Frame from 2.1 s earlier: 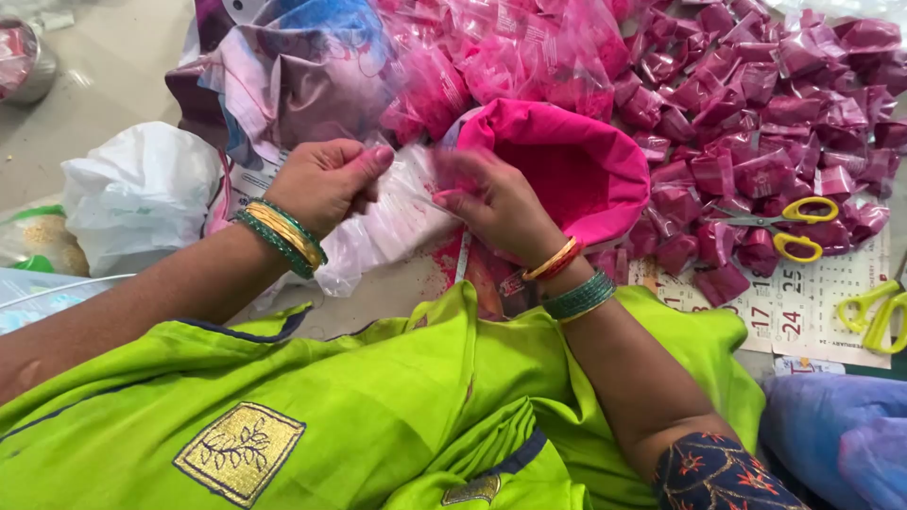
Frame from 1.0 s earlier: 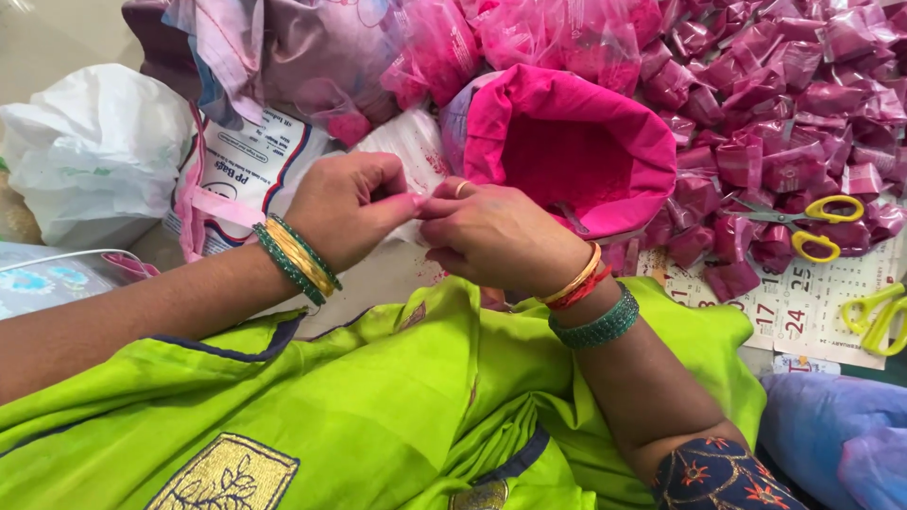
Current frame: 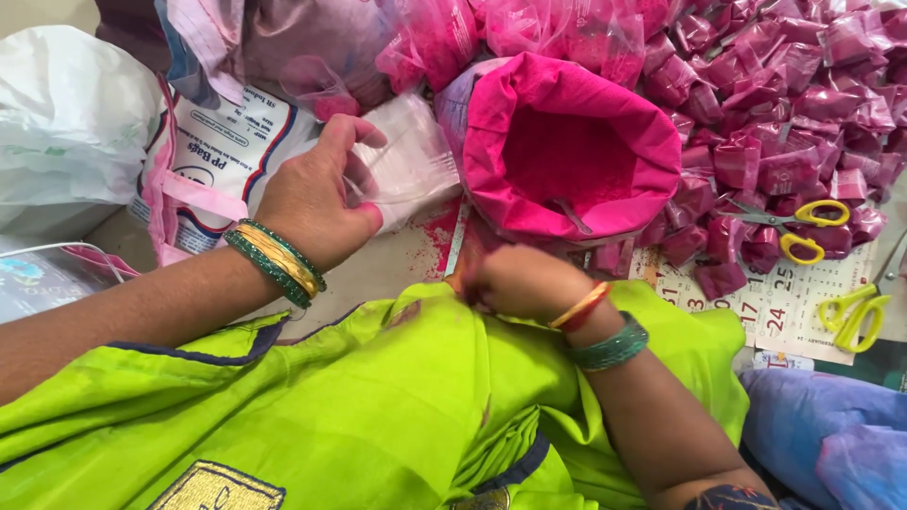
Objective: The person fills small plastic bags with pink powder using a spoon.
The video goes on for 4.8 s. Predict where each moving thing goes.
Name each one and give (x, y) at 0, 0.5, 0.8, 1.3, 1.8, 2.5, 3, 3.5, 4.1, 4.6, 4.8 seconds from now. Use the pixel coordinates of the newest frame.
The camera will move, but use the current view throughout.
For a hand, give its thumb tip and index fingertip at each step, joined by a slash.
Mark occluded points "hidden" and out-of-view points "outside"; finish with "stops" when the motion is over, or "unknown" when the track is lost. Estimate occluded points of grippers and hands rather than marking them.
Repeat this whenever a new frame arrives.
small clear plastic bag: (404, 177) (431, 164) (434, 132) (169, 248) (101, 87) (535, 130) (482, 182) (465, 174) (461, 203) (454, 194) (454, 194)
left hand: (370, 209)/(373, 145) (395, 212)/(398, 149) (398, 179)/(396, 115) (126, 309)/(158, 217) (17, 92)/(19, 71) (483, 190)/(527, 109) (473, 224)/(491, 161) (457, 215)/(464, 121) (474, 246)/(479, 185) (449, 234)/(460, 171) (450, 233)/(457, 170)
right hand: (484, 295)/(467, 295) (446, 325)/(431, 308) (447, 331)/(426, 320) (469, 254)/(484, 241) (492, 254)/(501, 246) (595, 196)/(597, 164) (529, 215)/(530, 196) (488, 224)/(475, 161) (509, 252)/(459, 213) (568, 250)/(588, 192) (577, 210)/(581, 185)

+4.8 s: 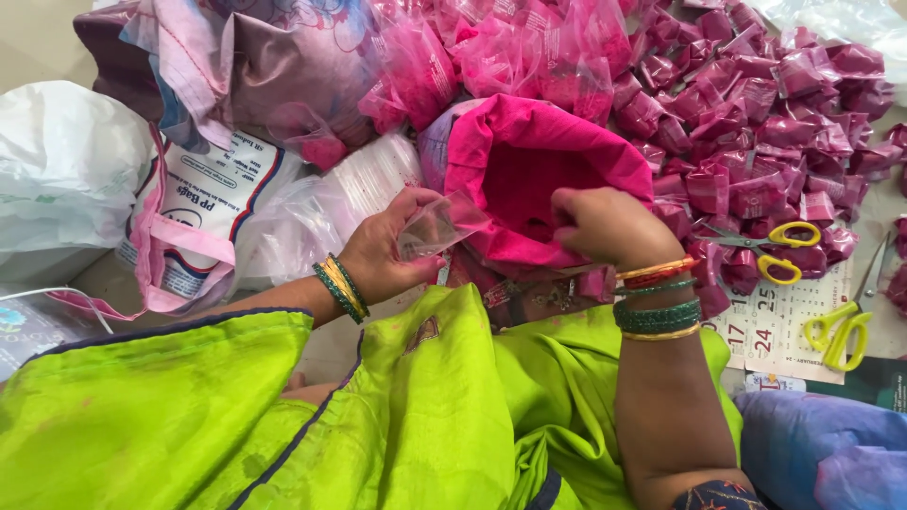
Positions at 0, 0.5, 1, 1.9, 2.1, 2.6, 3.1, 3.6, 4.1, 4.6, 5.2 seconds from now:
small clear plastic bag: (439, 228) (424, 215) (425, 218) (442, 200) (446, 199) (457, 200) (434, 194) (411, 205) (410, 203) (429, 199) (457, 193)
small metal spoon: (546, 229) hidden hidden (552, 157) (546, 156) (525, 166) (516, 142) (519, 165) (521, 179) (543, 163) (511, 166)
left hand: (437, 265)/(442, 205) (434, 254)/(431, 198) (432, 257)/(429, 199) (443, 243)/(436, 186) (448, 247)/(443, 193) (461, 250)/(460, 192) (449, 241)/(440, 179) (429, 244)/(418, 186) (430, 244)/(419, 185) (444, 243)/(435, 184) (464, 249)/(458, 176)
right hand: (559, 238)/(561, 214) (551, 156)/(548, 149) (533, 164)/(527, 147) (616, 146)/(597, 139) (616, 146)/(594, 137) (585, 151)/(563, 145) (586, 156)/(563, 136) (529, 170)/(518, 155) (542, 176)/(530, 168) (595, 155)/(580, 148) (569, 157)/(549, 148)

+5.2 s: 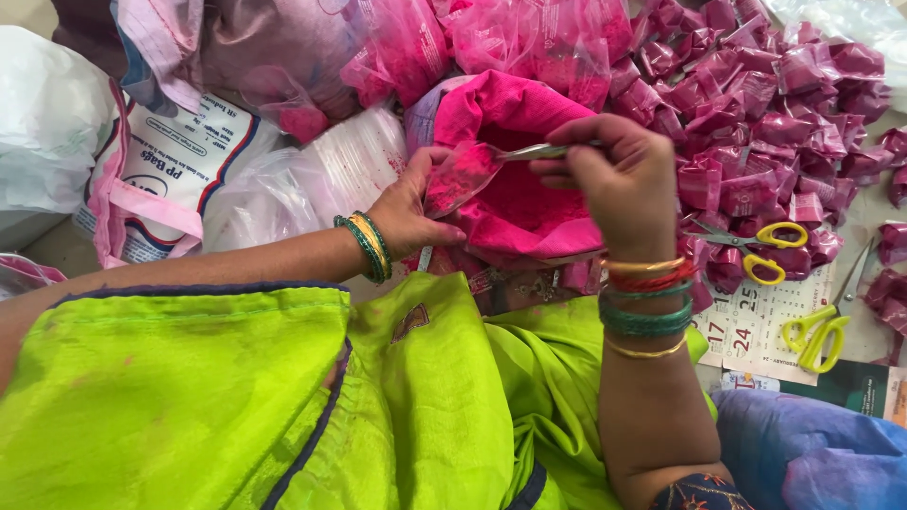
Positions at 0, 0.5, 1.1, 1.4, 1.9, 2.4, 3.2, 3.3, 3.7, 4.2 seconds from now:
small clear plastic bag: (459, 178) (438, 181) (403, 189) (408, 191) (431, 189) (446, 182) (408, 186) (409, 184) (407, 187) (424, 183)
small metal spoon: (519, 153) (520, 123) (525, 170) (527, 182) (552, 153) (498, 158) (511, 178) (512, 180) (516, 186) (537, 161)
left hand: (463, 237)/(461, 161) (450, 238)/(443, 160) (422, 232)/(409, 164) (425, 234)/(412, 168) (444, 236)/(435, 170) (454, 237)/(446, 160) (423, 230)/(409, 154) (424, 231)/(409, 154) (422, 232)/(409, 155) (435, 233)/(425, 156)
right hand: (580, 146)/(560, 136) (583, 160)/(554, 138) (536, 161)/(527, 148) (547, 170)/(534, 164) (615, 140)/(601, 131) (551, 158)/(526, 142) (526, 164)/(513, 147) (516, 167)/(502, 150) (533, 174)/(519, 167) (588, 156)/(573, 149)

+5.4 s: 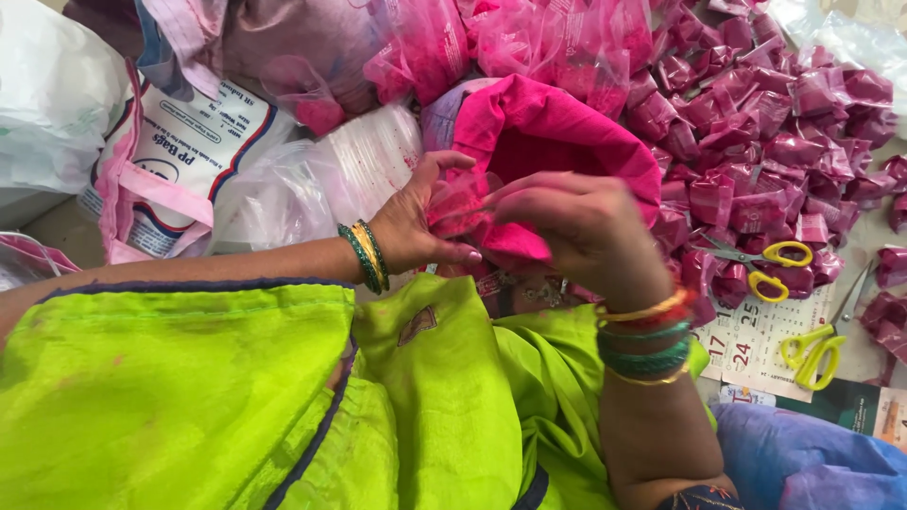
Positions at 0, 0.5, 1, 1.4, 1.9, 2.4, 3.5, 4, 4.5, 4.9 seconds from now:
small clear plastic bag: (458, 203) (450, 217) (449, 204) (436, 207) (435, 210) (450, 200) (436, 190) (439, 201) (477, 207) (466, 201)
small metal spoon: (482, 210) (470, 210) (505, 155) (528, 178) (541, 192) (570, 157) hidden (577, 209) stops
left hand: (475, 263)/(471, 165) (466, 274)/(467, 179) (467, 261)/(459, 165) (456, 254)/(445, 167) (454, 256)/(442, 172) (470, 249)/(458, 161) (458, 239)/(439, 145) (458, 256)/(442, 165) (432, 232)/(441, 219) (426, 223)/(424, 211)
right hand: (536, 216)/(503, 205) (529, 213)/(496, 205) (582, 178)/(550, 169) (558, 165)/(549, 152) (558, 179)/(547, 172) (631, 155)/(619, 146) (537, 199)/(532, 166) (469, 240)/(473, 227) (528, 209)/(504, 202) (519, 196)/(494, 181)

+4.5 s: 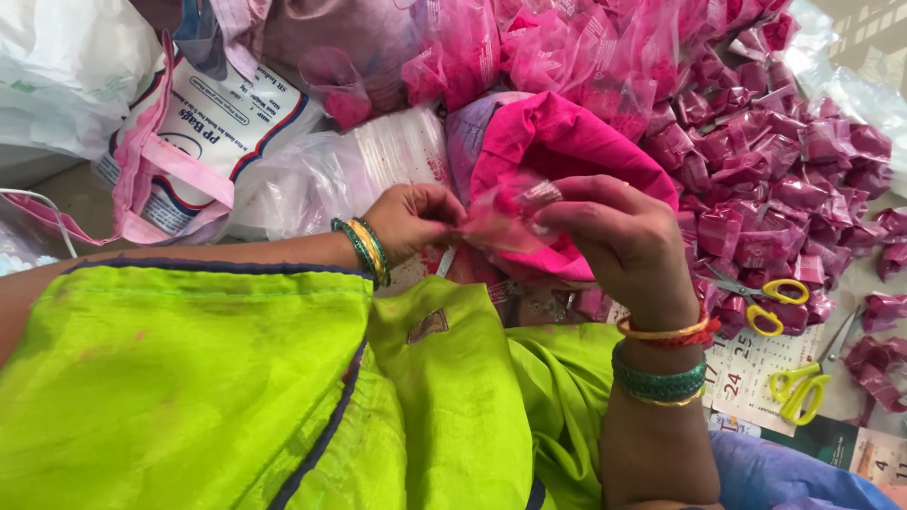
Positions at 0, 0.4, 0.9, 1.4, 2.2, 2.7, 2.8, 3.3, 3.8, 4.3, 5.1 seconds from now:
small clear plastic bag: (507, 215) (496, 209) (516, 198) (516, 213) (476, 216) (487, 235) (488, 239) (473, 228) (479, 244) (619, 187) (802, 100)
left hand: (453, 235)/(464, 223) (448, 225)/(448, 213) (452, 221)/(450, 211) (461, 226)/(457, 223) (422, 150)/(503, 218) (427, 155)/(508, 225) (436, 167)/(508, 232) (489, 255)/(497, 244) (485, 264)/(465, 254) (470, 210)/(459, 158) (394, 161)/(382, 120)
right hand: (565, 223)/(545, 215) (559, 210)/(537, 193) (592, 191)/(570, 171) (552, 212)/(549, 198) (505, 228)/(488, 214) (514, 221)/(512, 208) (514, 218)/(515, 204) (501, 242)/(495, 228) (493, 257)/(500, 233) (665, 192)/(666, 183) (868, 85)/(874, 81)

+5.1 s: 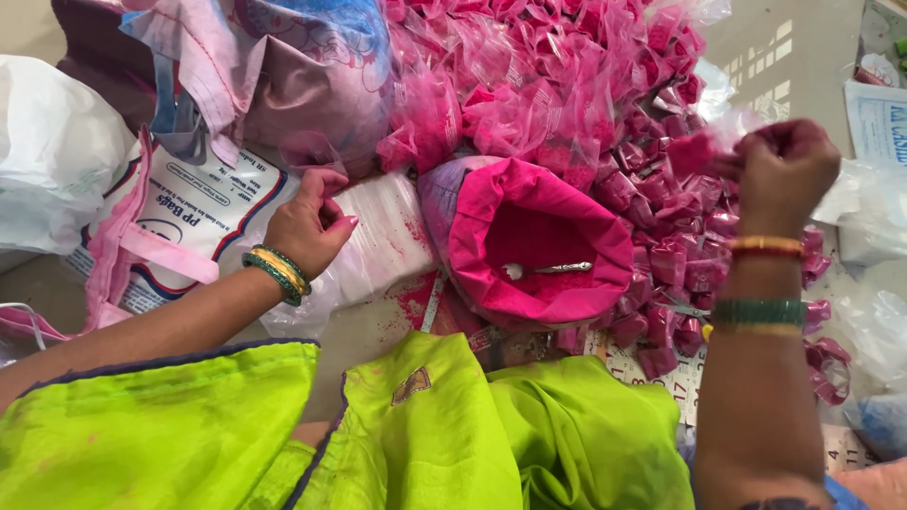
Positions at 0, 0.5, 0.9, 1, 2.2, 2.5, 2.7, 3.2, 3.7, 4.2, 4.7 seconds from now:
small clear plastic bag: (704, 146) (621, 122) (617, 134) stops
small clear plastic bag: hidden hidden hidden hidden (449, 283) (469, 299) (474, 271) (463, 290) (438, 320) (425, 331) (434, 298)
left hand: (355, 220)/(340, 183) (333, 193)/(311, 173) (290, 289)/(293, 284) (296, 278)/(298, 271) (440, 279)/(434, 251) (447, 295)/(443, 270) (422, 259)/(428, 274) (432, 275)/(422, 283) (424, 283)/(403, 296) (429, 271)/(414, 285) (437, 304)/(417, 299)
right hand: (752, 132)/(755, 129) (612, 125)/(622, 122) (627, 210)/(630, 195) (623, 227)/(623, 217) (550, 246)/(546, 216) (488, 287)/(473, 260) (512, 265)/(511, 250) (488, 281)/(481, 264) (445, 328)/(440, 281) (440, 339)/(449, 334) (434, 340)/(426, 315)

